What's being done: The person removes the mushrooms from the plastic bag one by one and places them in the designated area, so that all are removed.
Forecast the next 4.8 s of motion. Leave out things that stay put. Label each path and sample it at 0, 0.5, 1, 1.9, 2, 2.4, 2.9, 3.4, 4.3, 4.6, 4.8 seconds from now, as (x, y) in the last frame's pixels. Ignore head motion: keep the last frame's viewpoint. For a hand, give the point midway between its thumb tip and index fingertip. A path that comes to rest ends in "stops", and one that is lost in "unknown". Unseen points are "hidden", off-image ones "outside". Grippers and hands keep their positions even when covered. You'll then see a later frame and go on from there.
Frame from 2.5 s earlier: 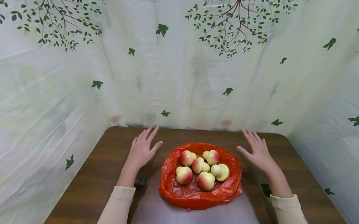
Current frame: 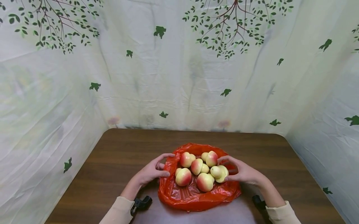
cream toy mushroom with red-tinged cap: (219, 174) (219, 174) (219, 173) (225, 158) (225, 157) (231, 150) (236, 142) (238, 138) stops
right hand: (215, 169) (214, 172) (215, 172) (221, 158) (222, 157) (227, 150) (232, 142) (234, 137) stops

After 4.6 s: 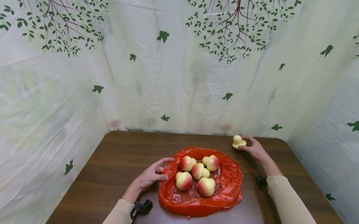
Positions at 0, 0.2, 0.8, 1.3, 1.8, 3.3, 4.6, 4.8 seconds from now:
right hand: (234, 142) (235, 141) (234, 141) (235, 140) (238, 137) (213, 149) (205, 163) (205, 163)

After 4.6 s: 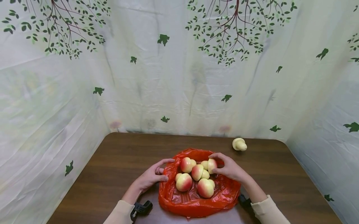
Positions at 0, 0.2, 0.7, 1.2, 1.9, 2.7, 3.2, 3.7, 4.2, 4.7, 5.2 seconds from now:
cream toy mushroom with red-tinged cap: (210, 166) (210, 165) (211, 164) (216, 157) (239, 145) (255, 140) (256, 142) (255, 146) stops
right hand: (205, 163) (205, 164) (207, 162) (213, 155) (235, 143) (252, 138) (253, 139) (252, 143) (251, 144) (251, 145) (253, 143)

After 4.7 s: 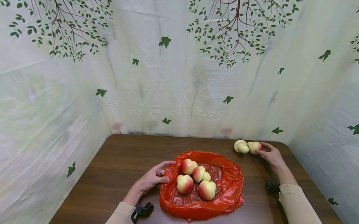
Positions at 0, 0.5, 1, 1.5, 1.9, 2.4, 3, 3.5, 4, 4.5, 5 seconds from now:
right hand: (253, 147) (256, 145) (254, 138) (242, 138) (228, 140) (213, 147) (201, 159) (196, 167) stops

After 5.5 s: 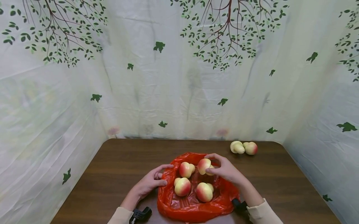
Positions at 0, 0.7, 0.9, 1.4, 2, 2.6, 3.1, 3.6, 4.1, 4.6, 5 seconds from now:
cream toy mushroom with red-tinged cap: (206, 167) (217, 160) (221, 158) (231, 153) (244, 147) (256, 144) (263, 143) (264, 143) (264, 145) (263, 148) (262, 148)
right hand: (200, 164) (211, 157) (215, 155) (225, 149) (239, 143) (251, 139) (258, 139) (260, 139) (261, 141) (259, 144) (259, 144)

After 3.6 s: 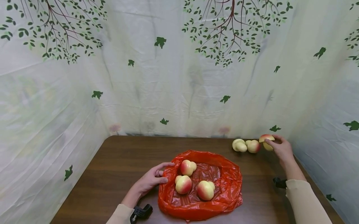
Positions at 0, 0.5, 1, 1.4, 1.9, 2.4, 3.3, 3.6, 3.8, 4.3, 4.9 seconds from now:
right hand: (263, 137) (263, 139) (262, 142) (261, 143) (261, 143) (264, 139) (250, 139) (241, 143) (236, 147) (225, 159) (210, 170)

